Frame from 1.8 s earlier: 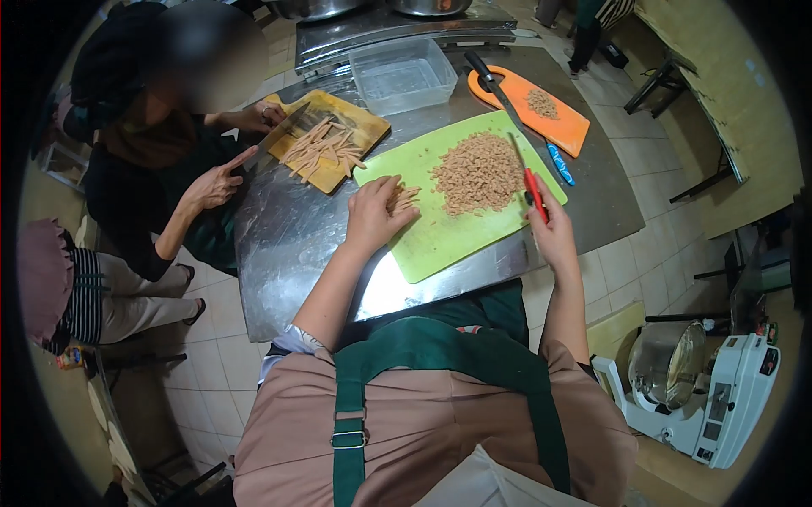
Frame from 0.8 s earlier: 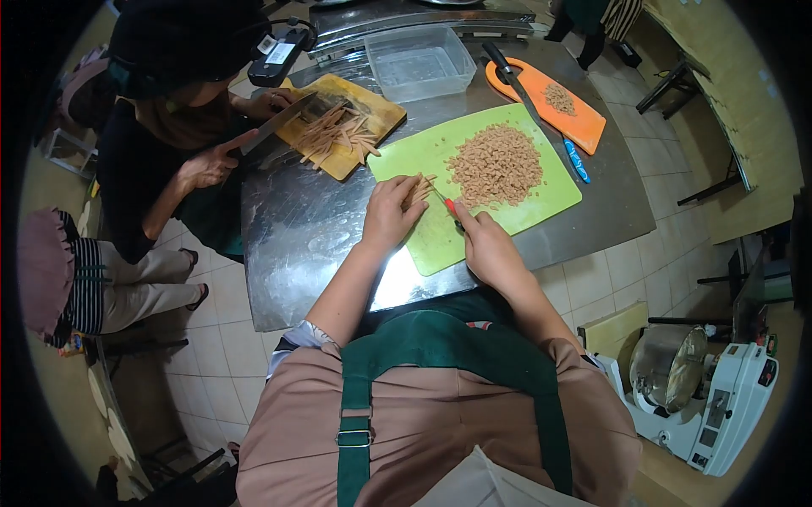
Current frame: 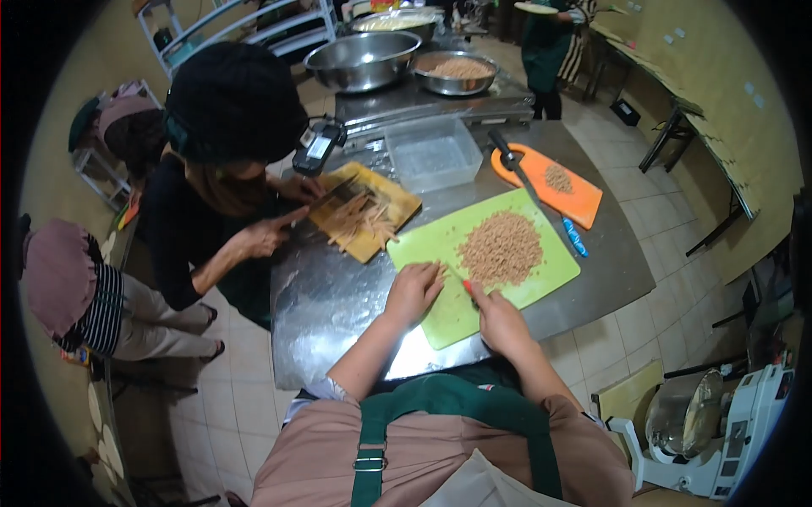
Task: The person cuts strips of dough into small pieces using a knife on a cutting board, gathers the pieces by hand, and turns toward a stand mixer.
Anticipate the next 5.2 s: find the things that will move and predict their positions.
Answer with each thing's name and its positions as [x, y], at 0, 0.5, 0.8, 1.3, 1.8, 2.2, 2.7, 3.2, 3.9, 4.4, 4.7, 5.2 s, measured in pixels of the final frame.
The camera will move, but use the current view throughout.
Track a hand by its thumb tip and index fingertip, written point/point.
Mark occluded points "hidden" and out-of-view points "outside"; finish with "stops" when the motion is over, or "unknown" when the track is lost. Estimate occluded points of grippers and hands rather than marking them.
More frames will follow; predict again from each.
red-handled knife: [467, 285] [469, 287] [474, 280] [462, 284] [467, 300] [458, 285] [469, 303] [462, 306] [461, 306] [452, 290] [458, 305] [452, 292]
left hand: [440, 284]/[439, 264] [443, 287]/[443, 267] [441, 285]/[442, 266] [443, 283]/[445, 270] [444, 281]/[443, 270] [443, 280]/[444, 275] [442, 281]/[441, 275] [442, 282]/[438, 277] stops
right hand: [487, 312]/[472, 282] [489, 316]/[479, 282] [487, 311]/[483, 279] [481, 320]/[470, 285] [488, 341]/[476, 302] [475, 327]/[465, 284] [483, 347]/[477, 304] [480, 347]/[468, 306] [479, 348]/[467, 306] [470, 331]/[456, 288] [477, 345]/[463, 304] [471, 332]/[454, 290]

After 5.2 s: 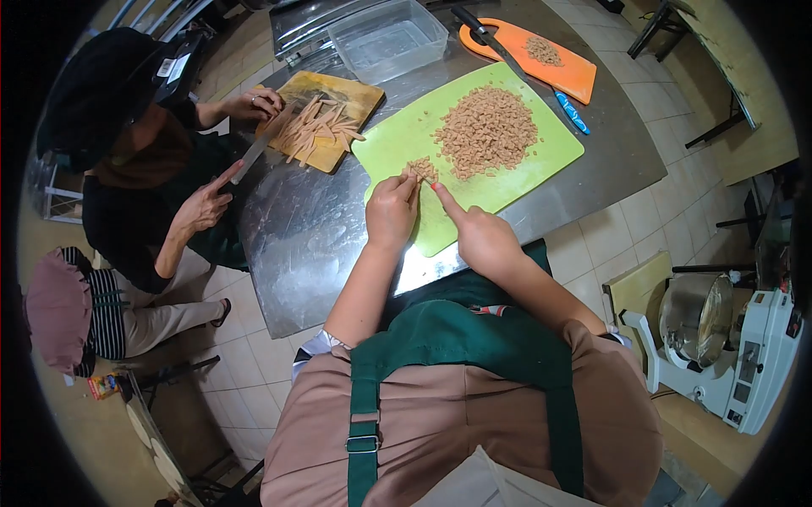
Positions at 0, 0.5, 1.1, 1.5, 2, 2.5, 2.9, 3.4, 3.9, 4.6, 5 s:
red-handled knife: [435, 186] [455, 211] [433, 194] [453, 198] [427, 186] [453, 207] [427, 190] [454, 213] [421, 190] [442, 201] [422, 198]
left hand: [419, 186]/[415, 178] [416, 185]/[413, 180] [416, 186]/[408, 184] [413, 187]/[406, 187] [413, 189]/[406, 185] [412, 189]/[408, 188] stops
right hand: [466, 232]/[437, 184] [487, 259]/[463, 211] [464, 239]/[440, 194] [484, 242]/[458, 197] [463, 233]/[432, 185] [486, 255]/[458, 207] [462, 237]/[432, 190] [485, 259]/[458, 212] [457, 232]/[425, 186] [476, 247]/[449, 200] [458, 244]/[427, 198]

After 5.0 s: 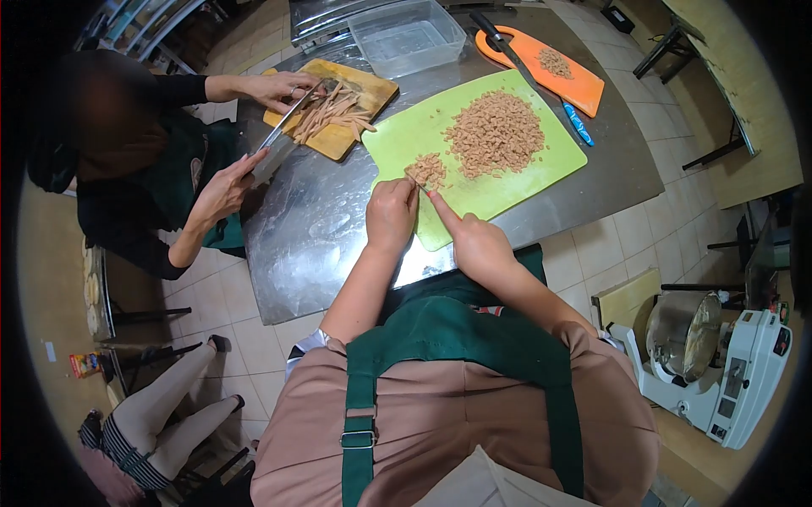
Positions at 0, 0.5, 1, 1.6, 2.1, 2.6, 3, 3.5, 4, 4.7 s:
red-handled knife: [430, 193] [452, 206] [426, 193] [428, 194] [451, 221] [420, 197] [450, 223] [423, 204] [435, 208] [442, 215]
left hand: [416, 189]/[412, 186] [417, 194]/[414, 186] [413, 194]/[410, 188] [410, 195]/[406, 194] [408, 197]/[404, 196] [409, 198]/[406, 196] [405, 199]/[404, 195] [405, 200]/[401, 201] stops
right hand: [462, 241]/[436, 192] [483, 254]/[458, 205] [458, 241]/[433, 193] [460, 241]/[432, 193] [482, 267]/[457, 221] [454, 246]/[428, 198] [481, 265]/[455, 221] [456, 250]/[429, 203] [469, 256]/[442, 209] [475, 260]/[448, 214]

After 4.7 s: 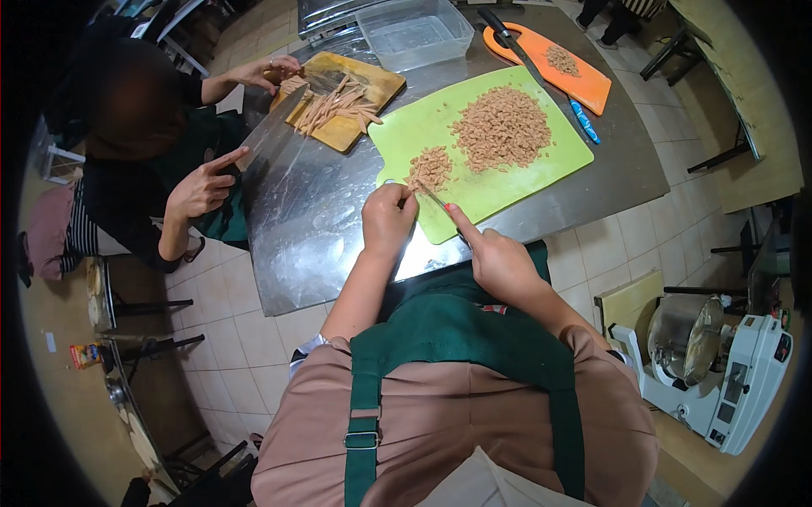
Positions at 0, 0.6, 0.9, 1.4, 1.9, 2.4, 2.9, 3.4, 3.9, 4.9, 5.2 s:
red-handled knife: [448, 208] [428, 201] [452, 217] [434, 206] [450, 214] [439, 207] [450, 215] [441, 209] [443, 211] [447, 215] [457, 221]
right hand: [480, 254]/[454, 207] [463, 248]/[436, 202] [484, 259]/[457, 216] [472, 251]/[441, 206] [478, 250]/[454, 209] [473, 246]/[444, 207] [480, 250]/[454, 213] [475, 241]/[447, 208] unknown

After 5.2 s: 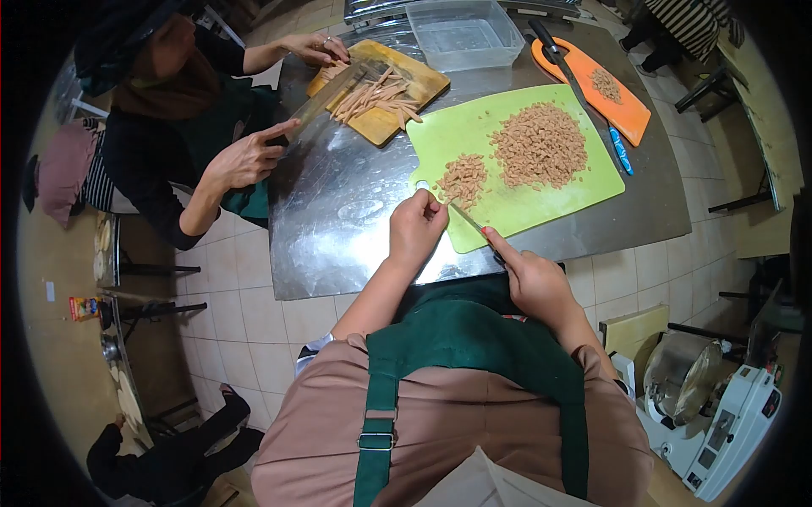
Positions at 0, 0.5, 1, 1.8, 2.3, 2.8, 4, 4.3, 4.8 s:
red-handled knife: [486, 233] [486, 236] [495, 213] [525, 209] [494, 231] [496, 230] [502, 239] [511, 239] [545, 216]
bunch of tan dough strips: [462, 181] [461, 181] [464, 173] [468, 178] [471, 179] [464, 176] [465, 177] [468, 174] [470, 167]
left hand: [444, 207]/[432, 211] [442, 207]/[432, 213] [465, 212]/[454, 182] [455, 168]/[450, 165] [462, 172]/[460, 167] [447, 203]/[438, 200] [454, 213]/[448, 217] [462, 202]/[459, 196] [499, 196]/[491, 190]
right hand: [513, 272]/[489, 230] [511, 269]/[489, 232] [525, 247]/[502, 219] [550, 250]/[538, 216] [527, 261]/[510, 233] [525, 260]/[514, 230] [531, 274]/[513, 241] [539, 270]/[526, 237] [563, 252]/[557, 218]

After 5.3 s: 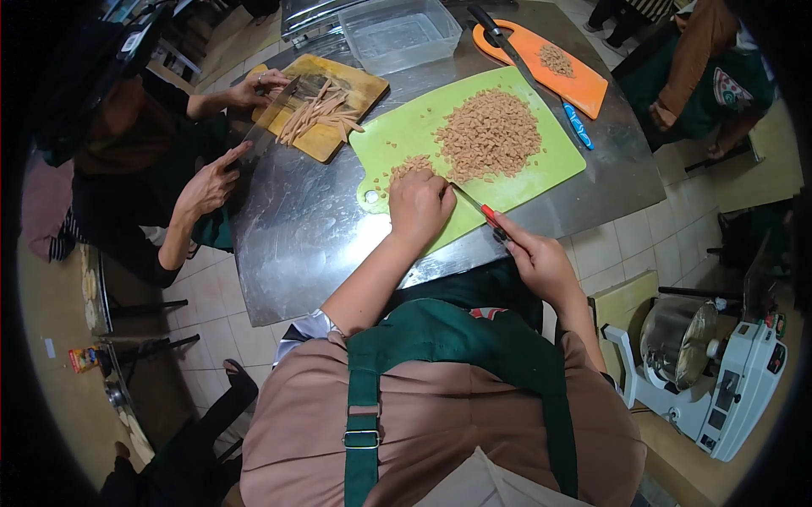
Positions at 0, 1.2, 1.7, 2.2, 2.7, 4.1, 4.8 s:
red-handled knife: [486, 212] [489, 215] [483, 214] [490, 207] [497, 216] [482, 217] [501, 205]
bunch of tan dough strips: [414, 169] [415, 178] [428, 182] [410, 174] [412, 173] [413, 172] [426, 176]
left hand: [449, 191]/[442, 191] [398, 168]/[397, 161] [425, 178]/[423, 172] [452, 204]/[452, 203] [448, 204]/[445, 190] [445, 200]/[440, 201] [425, 189]/[431, 164]
right hand: [514, 247]/[498, 213] [516, 246]/[502, 213] [511, 248]/[497, 214] [515, 241]/[502, 208] [521, 251]/[509, 218] [513, 251]/[493, 216] [529, 244]/[518, 210]

